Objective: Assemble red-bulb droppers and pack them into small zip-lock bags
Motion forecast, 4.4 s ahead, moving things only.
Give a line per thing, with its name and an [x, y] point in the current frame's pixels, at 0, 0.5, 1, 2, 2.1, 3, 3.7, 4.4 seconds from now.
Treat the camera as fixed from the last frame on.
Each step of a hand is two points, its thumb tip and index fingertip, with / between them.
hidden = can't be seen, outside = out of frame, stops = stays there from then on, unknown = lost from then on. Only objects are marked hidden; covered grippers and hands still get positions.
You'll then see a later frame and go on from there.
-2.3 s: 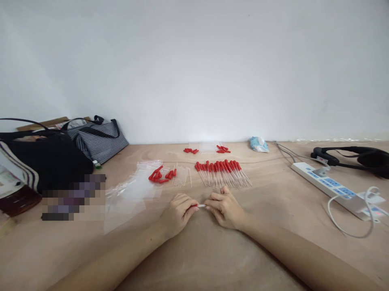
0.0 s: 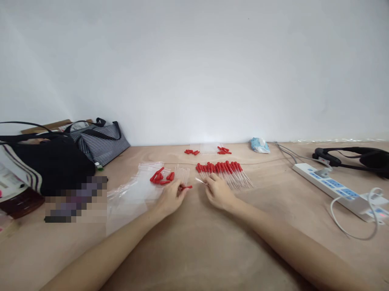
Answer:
red rubber bulb: [188, 187] [194, 198] [191, 205] [202, 177] [207, 169] hidden hidden hidden
clear dropper tube: [201, 181] [205, 198] [203, 204] [211, 183] hidden hidden hidden hidden
red rubber bulb: hidden hidden hidden hidden hidden hidden [191, 188] [197, 200]
clear dropper tube: hidden hidden hidden hidden hidden hidden [208, 183] [208, 200]
left hand: [187, 188]/[186, 189] [194, 199]/[199, 200] [197, 204]/[199, 207] [185, 192]/[184, 186] [181, 190]/[180, 188] [173, 175]/[170, 176] [187, 188]/[187, 191] [199, 201]/[201, 203]
right hand: [207, 186]/[203, 186] [210, 200]/[206, 200] [210, 205]/[205, 208] [212, 186]/[207, 183] [212, 176]/[209, 172] [187, 175]/[190, 176] [210, 183]/[207, 182] [214, 203]/[209, 201]

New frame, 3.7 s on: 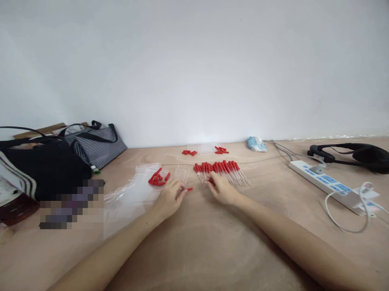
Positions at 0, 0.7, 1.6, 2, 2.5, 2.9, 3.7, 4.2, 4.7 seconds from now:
red rubber bulb: [189, 189] [195, 200] [194, 211] [194, 209] [214, 165] hidden hidden hidden hidden
clear dropper tube: [205, 183] [206, 200] [205, 209] [204, 208] hidden hidden hidden hidden hidden
red rubber bulb: hidden hidden hidden hidden hidden hidden [167, 167] [193, 199] [193, 199]
left hand: [185, 189]/[185, 191] [196, 201]/[199, 203] [201, 210]/[200, 214] [202, 209]/[201, 212] [179, 189]/[174, 181] [172, 182]/[166, 176] [169, 168]/[168, 168] [194, 201]/[199, 201] [193, 200]/[199, 201]
right hand: [207, 183]/[205, 182] [212, 203]/[206, 201] [210, 209]/[206, 211] [208, 210]/[205, 213] [218, 173]/[217, 170] [207, 172]/[207, 173] [191, 177]/[192, 174] [212, 198]/[205, 195] [210, 200]/[202, 197]

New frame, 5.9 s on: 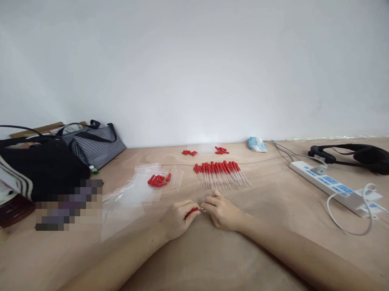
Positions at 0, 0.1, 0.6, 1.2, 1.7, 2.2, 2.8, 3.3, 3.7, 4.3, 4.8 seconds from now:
red rubber bulb: [191, 211] [191, 210] [230, 164] hidden hidden hidden hidden hidden hidden hidden hidden
red rubber bulb: hidden hidden hidden hidden hidden hidden [161, 183] [196, 197] [196, 199] [193, 205] [193, 205]
clear dropper tube: hidden hidden hidden hidden hidden hidden [209, 188] [207, 197] [206, 200] [205, 202] [205, 204]
left hand: [198, 211]/[200, 214] [198, 210]/[200, 214] [164, 182]/[161, 176] [165, 185]/[163, 178] [164, 181]/[162, 178] [166, 184]/[162, 185] [166, 183]/[164, 186] [196, 199]/[201, 197] [197, 200]/[202, 202] [199, 205]/[200, 207] [199, 206]/[201, 209]
right hand: [206, 209]/[201, 213] [205, 209]/[201, 212] [230, 168]/[229, 168] [225, 173]/[226, 172] [197, 179]/[199, 182] [181, 178]/[184, 181] [211, 187]/[211, 191] [213, 200]/[208, 199] [212, 203]/[206, 202] [215, 204]/[207, 201] [216, 205]/[208, 204]

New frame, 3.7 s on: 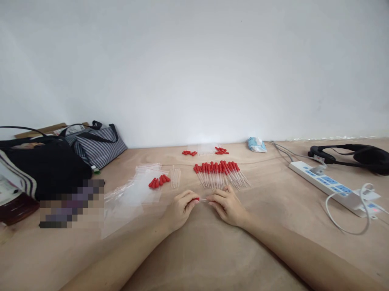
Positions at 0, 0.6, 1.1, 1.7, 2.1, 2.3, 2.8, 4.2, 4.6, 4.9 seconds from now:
red rubber bulb: [195, 199] [192, 204] [192, 204] [195, 209] [199, 170] [202, 166] hidden hidden hidden hidden
clear dropper tube: [205, 200] [204, 202] [205, 203] [204, 207] [206, 180] hidden hidden hidden hidden hidden
red rubber bulb: hidden hidden hidden hidden hidden hidden hidden [194, 196] [193, 199] [195, 205]
left hand: [197, 200]/[201, 201] [198, 204]/[200, 206] [199, 205]/[200, 208] [202, 209]/[203, 211] [173, 183]/[172, 179] [162, 182]/[162, 177] [163, 180]/[161, 179] [197, 199]/[200, 197] [196, 200]/[199, 201] [199, 205]/[201, 207]
right hand: [211, 202]/[206, 201] [214, 203]/[207, 200] [215, 204]/[207, 203] [208, 207]/[207, 212] [208, 182]/[204, 185] [204, 171]/[204, 171] [180, 177]/[183, 179] [212, 198]/[206, 198] [210, 203]/[205, 204] [211, 203]/[210, 206]

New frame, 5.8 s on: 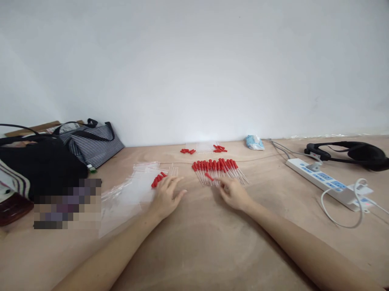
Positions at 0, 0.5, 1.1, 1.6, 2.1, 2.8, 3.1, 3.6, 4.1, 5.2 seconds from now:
red rubber bulb: [208, 176] [220, 168] hidden hidden hidden hidden hidden hidden hidden hidden
red rubber bulb: hidden hidden hidden hidden [154, 187] hidden hidden hidden [187, 194] [186, 196]
clear dropper tube: hidden hidden hidden hidden hidden [176, 173] [179, 177] [215, 183] [202, 189] [199, 197]
left hand: [184, 189]/[183, 180] [165, 183]/[163, 178] [158, 180]/[159, 177] [163, 182]/[155, 179] [159, 185]/[154, 187] [157, 179]/[157, 181] [169, 167]/[169, 168] [190, 164]/[191, 166] [187, 197]/[190, 193] [190, 197]/[193, 199]
right hand: [220, 187]/[213, 181] [221, 172]/[219, 170] [199, 172]/[201, 173] [199, 170]/[200, 168] [198, 170]/[199, 174] [176, 178]/[180, 180] [185, 180]/[188, 183] [217, 184]/[220, 190] [213, 193]/[206, 194] [204, 201]/[198, 202]

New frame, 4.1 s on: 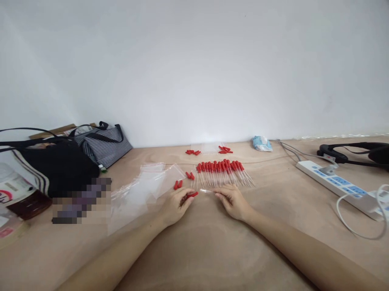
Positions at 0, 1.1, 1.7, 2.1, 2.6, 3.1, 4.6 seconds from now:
red rubber bulb: [192, 195] [191, 197] [195, 212] [193, 210] [237, 166] hidden hidden
clear dropper tube: [207, 191] [204, 199] [207, 208] [204, 207] hidden hidden hidden
red rubber bulb: [176, 185] [176, 185] [176, 185] [176, 185] [176, 185] [175, 184] [195, 199]
left hand: [192, 198]/[195, 194] [195, 198]/[198, 200] [201, 211]/[201, 214] [201, 209]/[200, 212] [176, 187]/[174, 179] [177, 186]/[176, 184] [198, 202]/[200, 201]
right hand: [218, 194]/[211, 195] [209, 203]/[203, 204] [212, 208]/[211, 211] [208, 207]/[209, 213] [238, 172]/[237, 171] [209, 177]/[209, 180] [220, 202]/[210, 199]

